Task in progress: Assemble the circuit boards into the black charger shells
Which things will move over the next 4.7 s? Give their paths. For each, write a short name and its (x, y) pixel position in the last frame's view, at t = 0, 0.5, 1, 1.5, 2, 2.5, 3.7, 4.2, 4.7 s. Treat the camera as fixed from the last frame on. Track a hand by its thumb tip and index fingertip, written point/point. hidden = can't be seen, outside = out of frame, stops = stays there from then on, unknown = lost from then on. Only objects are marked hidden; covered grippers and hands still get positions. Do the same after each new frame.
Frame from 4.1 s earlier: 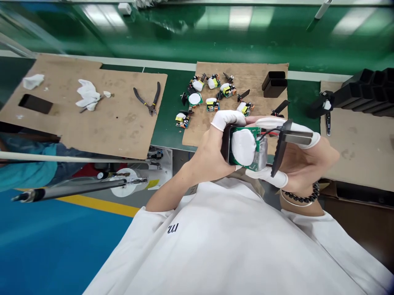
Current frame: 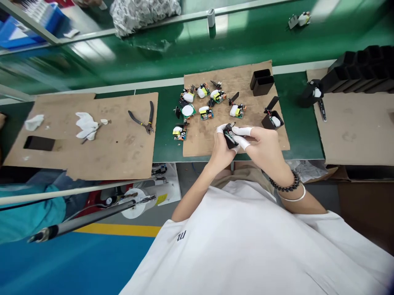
black charger shell: (230, 139) (230, 136) (238, 127) (235, 133) (233, 140) (230, 142) (240, 51) (224, 50) (205, 50)
green circuit board with white pad and plug cap: (231, 135) (231, 133) (241, 121) (239, 127) (238, 132) (238, 139) (240, 39) (223, 40) (203, 41)
green circuit board with white pad and plug cap: (302, 20) (302, 20) (302, 20) (302, 20) (302, 20) (302, 20) (302, 20) outside outside
left hand: (235, 147)/(229, 127) (235, 142)/(228, 129) (214, 150)/(202, 134) (221, 150)/(208, 132) (238, 153)/(222, 128) (232, 155)/(216, 132) (224, 141)/(222, 131) (221, 154)/(226, 141) (222, 148)/(227, 139)
right hand: (238, 139)/(229, 133) (235, 141)/(226, 138) (235, 136)/(235, 129) (233, 136)/(239, 131) (235, 137)/(232, 136) (238, 135)/(235, 132) (239, 51)/(241, 39) (203, 29)/(205, 22) (208, 13)/(202, 2)

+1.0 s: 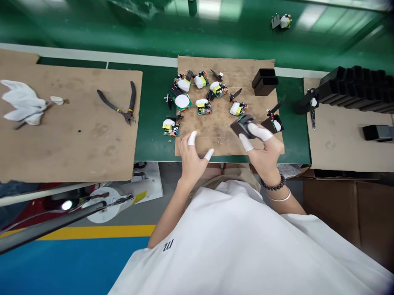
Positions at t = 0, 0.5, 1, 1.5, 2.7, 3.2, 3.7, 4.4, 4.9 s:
black charger shell: (241, 128) (236, 133) (237, 142) (236, 145) (251, 40) (237, 35) (217, 28) stops
green circuit board with white pad and plug cap: (246, 122) (242, 127) (244, 134) (247, 143) (254, 25) (238, 21) (217, 15) stops
black charger shell: (266, 85) (266, 85) (266, 85) (266, 85) (266, 85) (266, 85) (266, 85) (270, 85) (254, 113)
green circuit board with white pad and plug cap: (284, 22) (284, 22) (284, 22) (284, 22) (284, 22) outside hidden (263, 151) (289, 166)
left hand: (211, 149)/(198, 130) (219, 150)/(206, 129) (247, 158)/(230, 130) (245, 163)/(225, 133) (222, 140)/(221, 129) (217, 153)/(225, 141) (220, 148)/(227, 139) (258, 92)/(267, 80) (239, 114)/(246, 114)
right hand: (237, 137)/(238, 129) (235, 137)/(240, 131) (238, 138)/(235, 136) (248, 139)/(242, 134) (245, 40)/(249, 27) (206, 1)/outside outside (251, 152)/(244, 139) (279, 169)/(274, 156)

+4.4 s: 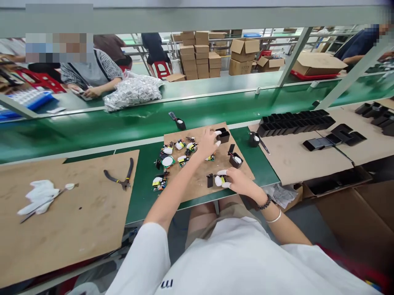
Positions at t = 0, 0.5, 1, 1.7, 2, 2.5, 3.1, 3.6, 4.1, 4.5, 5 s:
black charger shell: (223, 137) (217, 156) (200, 174) (204, 181) (200, 181) (201, 184) (200, 185) (203, 186) (206, 185) stops
green circuit board with white pad and plug cap: (220, 180) (250, 186) (238, 188) (208, 176) (210, 177) (214, 182) (212, 184) (206, 186) (207, 182) (206, 176) (201, 177)
left hand: (217, 142)/(220, 135) (206, 160)/(211, 158) (196, 182)/(195, 156) (207, 191)/(202, 170) (211, 189)/(202, 170) (216, 188)/(209, 169) (213, 187)/(209, 172) (218, 191)/(207, 172) (208, 190)/(204, 175) stops
right hand: (226, 185)/(217, 176) (250, 193)/(244, 183) (239, 194)/(235, 183) (207, 184)/(214, 169) (210, 185)/(217, 170) (216, 190)/(215, 175) (218, 190)/(211, 180) (215, 190)/(209, 179) (211, 180)/(207, 176) (209, 178)/(205, 178) (208, 178)/(205, 179)

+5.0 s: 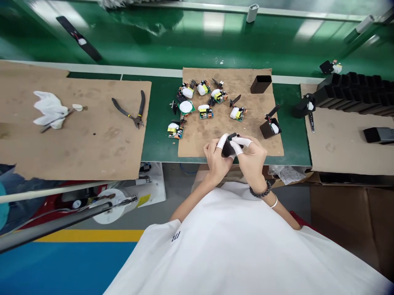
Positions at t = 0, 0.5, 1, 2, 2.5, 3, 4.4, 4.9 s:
black charger shell: (229, 147) (229, 141) (232, 137) (226, 145) (206, 137) (209, 129) (208, 42) (208, 42)
green circuit board with white pad and plug cap: (232, 139) (232, 136) (234, 131) (224, 133) (217, 135) (218, 120) (208, 31) (208, 31)
black charger shell: (260, 84) (260, 84) (260, 84) (260, 84) (260, 84) (260, 84) (261, 84) (223, 137)
green circuit board with white pad and plug cap: (335, 67) (335, 67) (335, 67) (335, 67) (335, 67) (335, 67) (291, 58) (339, 131)
left hand: (226, 153)/(225, 135) (224, 153)/(219, 137) (213, 154)/(199, 142) (240, 153)/(223, 135) (201, 135)/(212, 137) (203, 134)/(214, 134) (264, 88)/(267, 77) (230, 134)/(230, 128)
right hand: (234, 141)/(230, 141) (231, 148)/(234, 143) (231, 144)/(238, 140) (237, 139)/(237, 143) (231, 134)/(232, 133) (223, 131)/(214, 130) (288, 61)/(284, 66) (324, 131)/(315, 133)

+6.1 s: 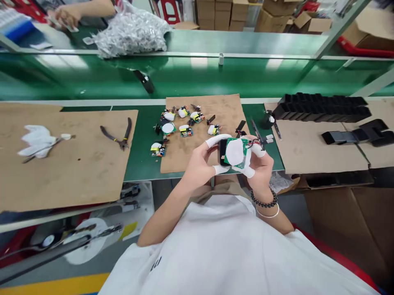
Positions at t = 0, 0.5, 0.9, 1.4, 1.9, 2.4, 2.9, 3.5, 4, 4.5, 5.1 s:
black charger shell: (225, 152) (221, 153) (220, 157) (216, 163) (203, 148) (207, 147) (210, 153) (210, 156) (209, 157) (208, 159) (209, 162)
green circuit board with white pad and plug cap: (236, 152) (232, 154) (233, 157) (249, 145) (234, 143) (218, 142) (212, 152) (211, 157) (208, 158) (206, 162) (213, 162)
left hand: (236, 169)/(230, 137) (232, 168)/(231, 137) (230, 175)/(230, 142) (226, 186)/(218, 147) (211, 155)/(195, 139) (216, 159)/(208, 138) (219, 163)/(216, 139) (224, 167)/(220, 142) (224, 168)/(220, 142) (223, 170)/(219, 143) (225, 172)/(219, 146)
right hand: (233, 163)/(240, 146) (233, 165)/(240, 147) (237, 172)/(245, 146) (255, 157)/(257, 152) (236, 154)/(239, 145) (216, 153)/(223, 137) (219, 167)/(226, 146) (220, 173)/(227, 149) (219, 171)/(227, 149) (218, 172)/(224, 149) (218, 177)/(221, 157)

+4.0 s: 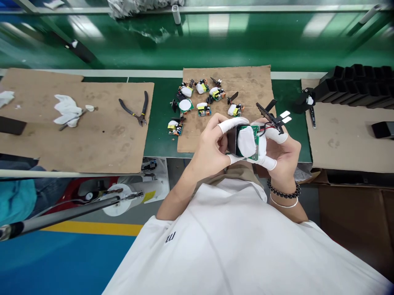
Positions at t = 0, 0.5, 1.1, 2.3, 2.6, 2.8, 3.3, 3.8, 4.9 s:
black charger shell: (234, 140) (233, 142) (234, 147) (229, 155) (228, 142) (229, 140) (229, 135) stops
green circuit board with white pad and plug cap: (248, 142) (247, 144) (244, 148) (231, 152) (233, 140) (233, 135) (232, 133) (233, 133) (236, 135)
left hand: (249, 155)/(249, 124) (249, 157)/(248, 125) (251, 159)/(249, 128) (235, 174)/(236, 146) (231, 151)/(230, 133) (229, 148)/(230, 134) (208, 147)/(202, 136) (231, 150)/(225, 123) (230, 133)/(225, 128)
right hand: (246, 158)/(260, 132) (244, 159)/(257, 133) (244, 164)/(252, 141) (242, 147)/(240, 128) (240, 138)/(237, 133) (234, 140)/(230, 139) (230, 138)/(229, 133) (229, 143)/(229, 131) (237, 141)/(240, 124)

